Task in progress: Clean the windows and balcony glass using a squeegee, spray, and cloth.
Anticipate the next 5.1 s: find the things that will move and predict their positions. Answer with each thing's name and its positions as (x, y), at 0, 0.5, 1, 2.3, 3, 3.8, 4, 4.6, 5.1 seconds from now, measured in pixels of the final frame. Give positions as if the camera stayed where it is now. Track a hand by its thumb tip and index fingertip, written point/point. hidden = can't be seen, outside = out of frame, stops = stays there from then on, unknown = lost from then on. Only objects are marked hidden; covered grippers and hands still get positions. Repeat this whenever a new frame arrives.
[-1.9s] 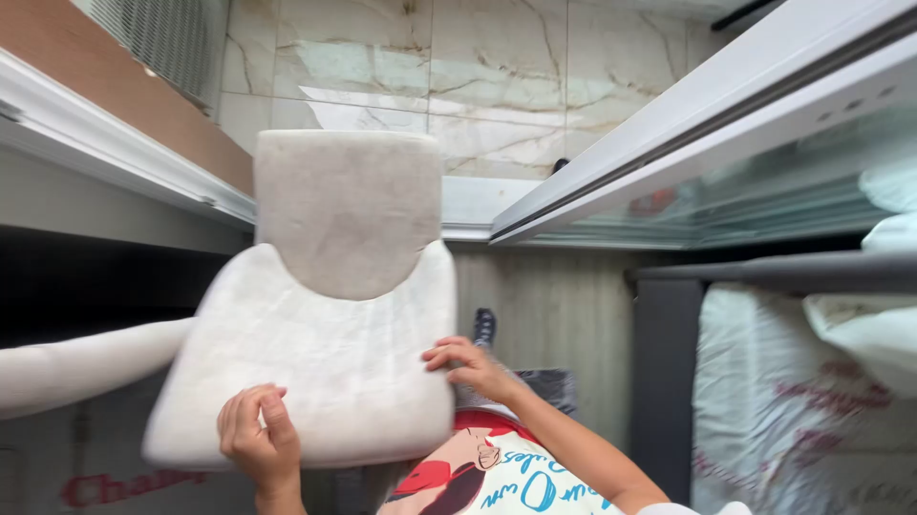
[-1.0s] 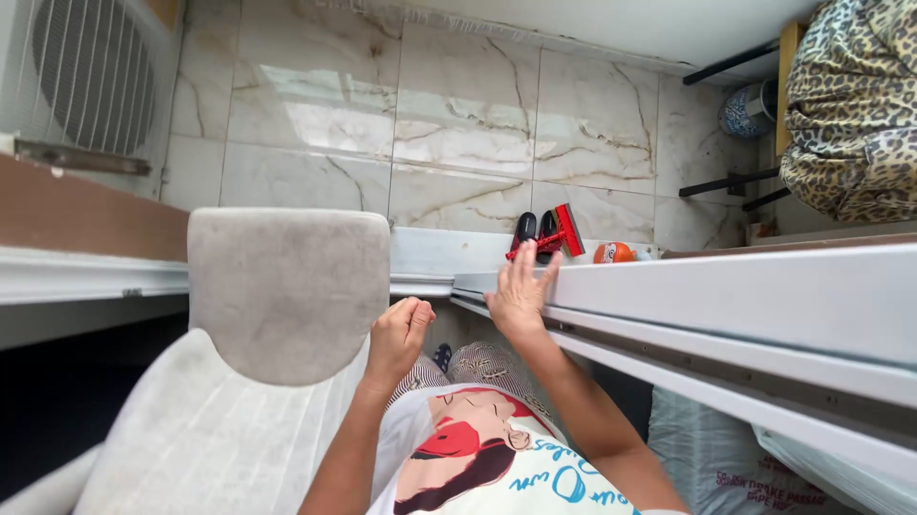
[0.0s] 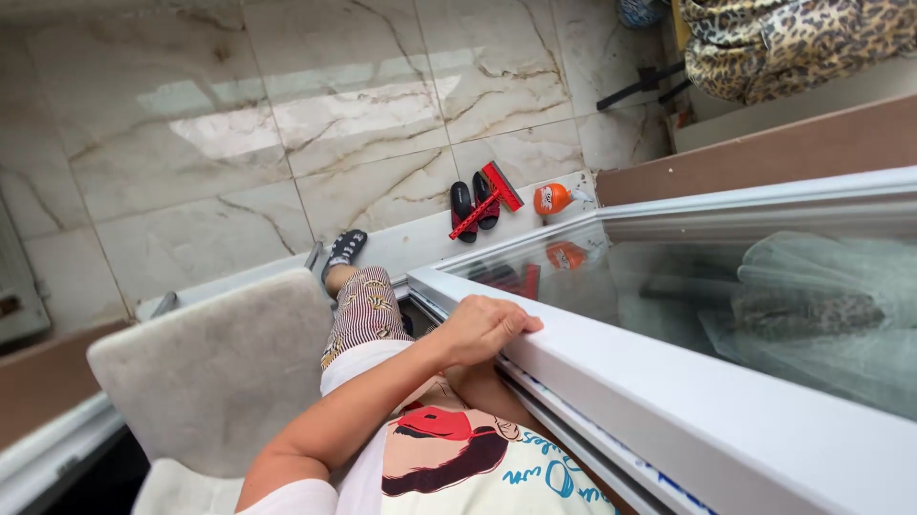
white-framed glass door: (673, 308) (649, 281) (643, 325) (585, 417) stops
red squeegee with sponge: (490, 199) (490, 199) (490, 199) (517, 220) (529, 154) (495, 143) (501, 144) (534, 138) (529, 106)
orange spray bottle: (555, 199) (555, 199) (555, 199) (555, 199) (555, 199) (559, 213) (566, 218) (527, 230) (533, 212)
left hand: (522, 315)/(533, 323) (536, 329)/(524, 339) (574, 211)/(575, 238) (505, 209)/(503, 208) (522, 181)/(520, 181) (498, 164)/(496, 165) (502, 164)/(500, 166) (533, 156)/(532, 156) (535, 123)/(533, 122)
right hand: (476, 333)/(505, 317) (460, 285)/(477, 299) (490, 245)/(490, 256) (504, 250)/(509, 254) (523, 192)/(533, 191) (580, 205)/(579, 214) (579, 213)/(582, 218) (559, 221)/(562, 231) (561, 201)/(571, 204)

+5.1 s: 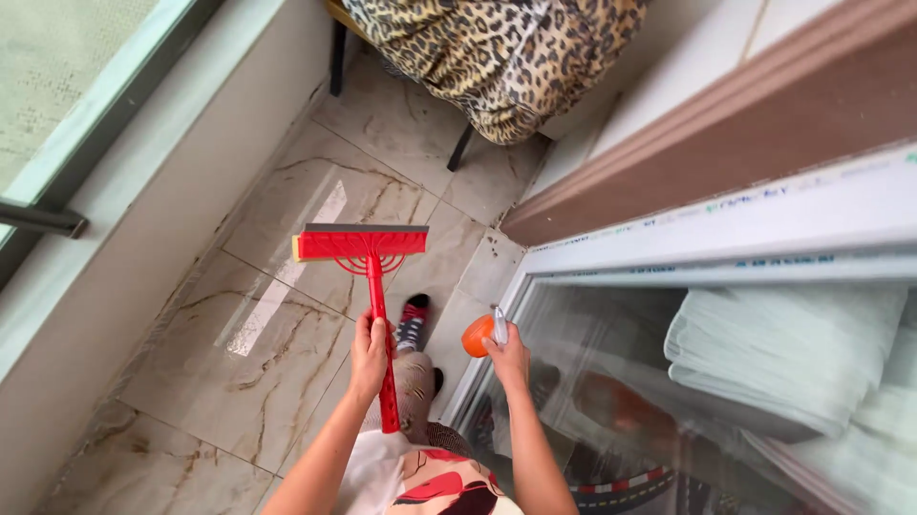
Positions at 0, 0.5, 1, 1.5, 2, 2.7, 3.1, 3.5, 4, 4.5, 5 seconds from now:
red squeegee with sponge: (375, 282) (215, 263) (122, 277) (110, 279) (104, 329) (125, 346) (131, 336) (102, 463) outside outside outside
orange spray bottle: (484, 335) (382, 274) (295, 144) (253, 62) (216, 123) (267, 108) (280, 141) (174, 287) outside outside (65, 467)
left hand: (379, 319)/(382, 310) (256, 289)/(252, 292) (179, 271)/(179, 275) (167, 264)/(167, 269) (152, 305)/(155, 309) (168, 318)/(174, 322) (171, 311)/(176, 315) (138, 425)/(145, 426) outside outside outside
right hand: (488, 337)/(504, 323) (380, 290)/(392, 256) (242, 48)/(255, 29) outside (113, 47)/(125, 53) (184, 26)/(186, 24) (194, 98)/(205, 98) (87, 287)/(80, 280) outside outside outside

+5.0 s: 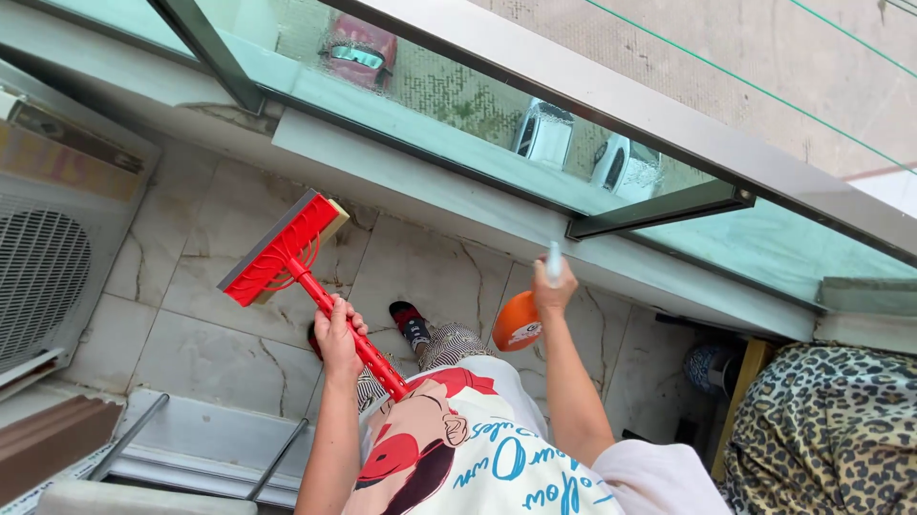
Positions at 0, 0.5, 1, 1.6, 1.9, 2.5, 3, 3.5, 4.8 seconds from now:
red squeegee with sponge: (305, 279) (191, 267) (63, 282) (32, 257) (27, 207) (330, 227) (577, 364) (747, 329) (785, 225)
orange spray bottle: (523, 313) (340, 277) (187, 237) (148, 140) (141, 95) (141, 95) (141, 95) hidden hidden
left hand: (337, 298)/(338, 299) (224, 288)/(228, 287) (100, 297)/(108, 298) (64, 273)/(76, 274) (39, 236)/(65, 232) (302, 266)/(311, 238) (525, 377)/(550, 353) (694, 290)/(699, 264) (645, 237)/(657, 220)
right hand: (539, 258)/(541, 258) (336, 225)/(341, 211) (183, 197)/(208, 181) (152, 134)/(190, 102) (146, 130)/(193, 103) (315, 287)/(293, 280) (539, 394)/(524, 374) (701, 353)/(689, 342) (723, 249)/(724, 250)

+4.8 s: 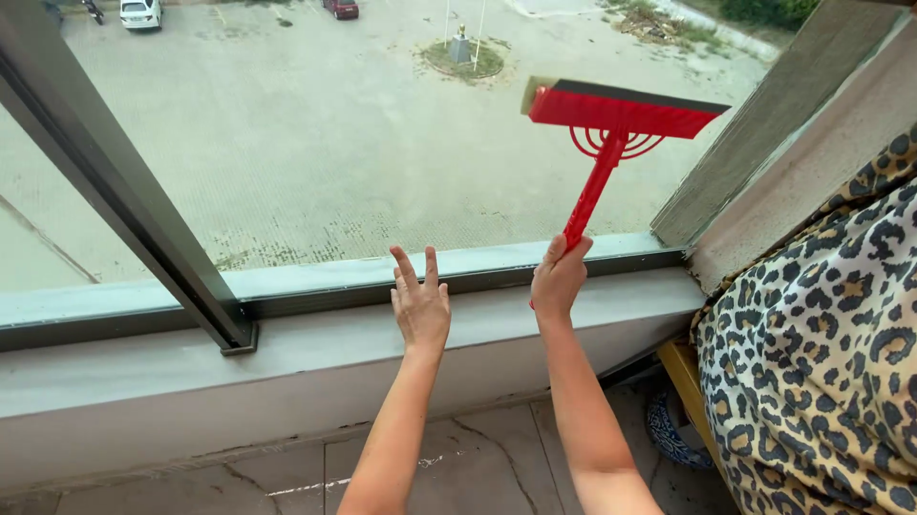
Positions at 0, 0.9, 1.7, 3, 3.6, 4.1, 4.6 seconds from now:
red squeegee with sponge: (608, 154) (608, 81) (711, 102) (518, 179) (459, 96) (312, 77) (293, 190)
left hand: (446, 287)/(430, 246) (438, 253)/(414, 216) (497, 226)/(491, 182) (436, 242)/(426, 195) (334, 267)/(296, 231) (262, 269)/(188, 248) (225, 304)/(170, 252)
right hand: (557, 241)/(566, 245) (556, 187)/(562, 197) (663, 182)/(667, 185) (512, 244)/(529, 241) (449, 197)/(467, 200) (331, 187)/(354, 188) (377, 214)/(393, 193)

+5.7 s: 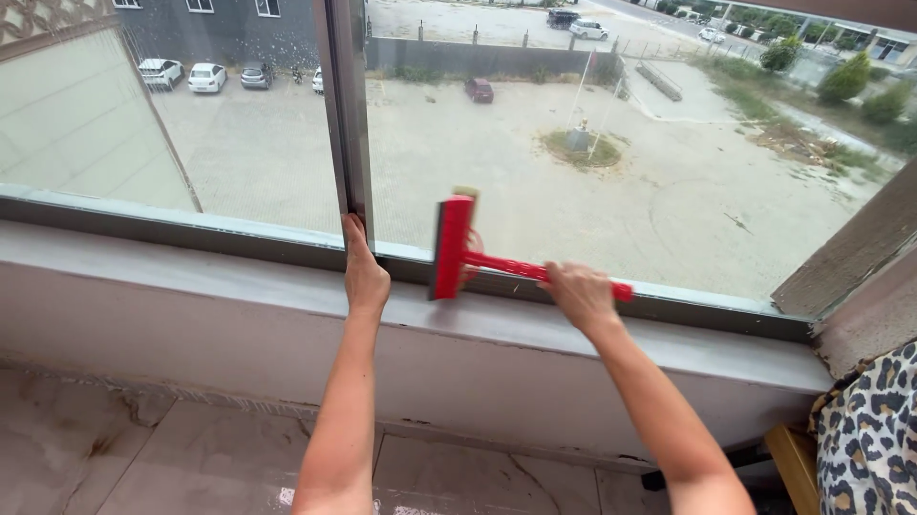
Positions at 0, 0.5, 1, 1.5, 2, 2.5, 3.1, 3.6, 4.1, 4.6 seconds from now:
red squeegee with sponge: (483, 259) (605, 266) (671, 259) (693, 246) (758, 230) (843, 221) (892, 140) (581, 94) (480, 113) (364, 133)
left hand: (362, 269)/(342, 212) (369, 262)/(345, 213) (526, 278)/(525, 237) (553, 273)/(540, 228) (538, 266)/(543, 225) (536, 264)/(542, 221) (537, 271)/(540, 228) (468, 258)/(446, 228) (356, 284)/(334, 247) (399, 152)/(379, 162)
right hand: (539, 284)/(556, 273) (658, 305)/(675, 289) (703, 303)/(719, 291) (685, 305)/(697, 306) (707, 263)/(685, 277) (761, 234)/(727, 245) (842, 148)/(799, 160) (497, 110)/(479, 131) (423, 158)/(437, 183) (403, 185)/(429, 167)

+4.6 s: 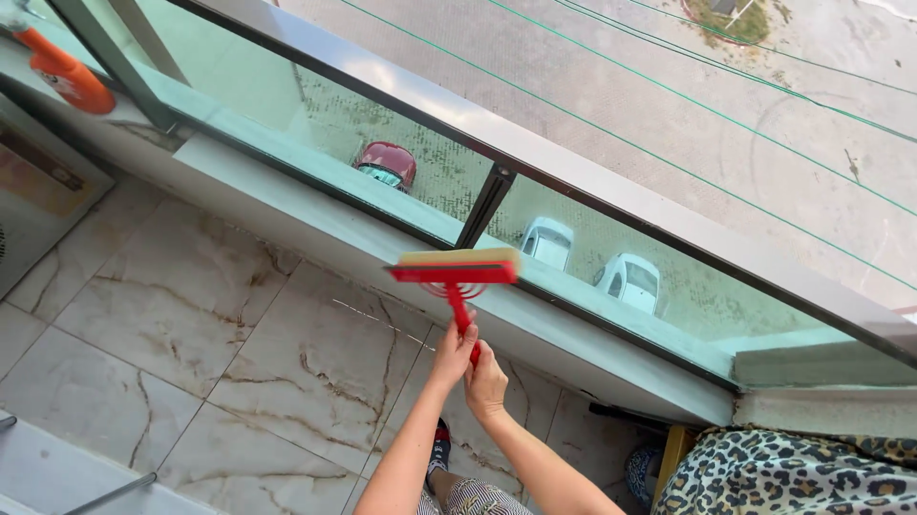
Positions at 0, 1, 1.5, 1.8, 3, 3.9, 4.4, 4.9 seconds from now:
red squeegee with sponge: (456, 293) (460, 204) (388, 182) (289, 131) (131, 59) (227, 142) (255, 181) (275, 193)
left hand: (472, 324)/(460, 305) (492, 232)/(497, 233) (414, 205)/(425, 213) (327, 156)/(339, 159) (165, 79)/(190, 90) (253, 157)/(266, 166) (274, 193)/(285, 198) (297, 211)/(306, 218)
right hand: (469, 351)/(486, 336) (500, 259)/(524, 271) (422, 236)/(447, 247) (341, 180)/(370, 192) (192, 107)/(222, 118) (248, 173)/(271, 179) (270, 207)/(290, 210) (290, 225)/(309, 230)

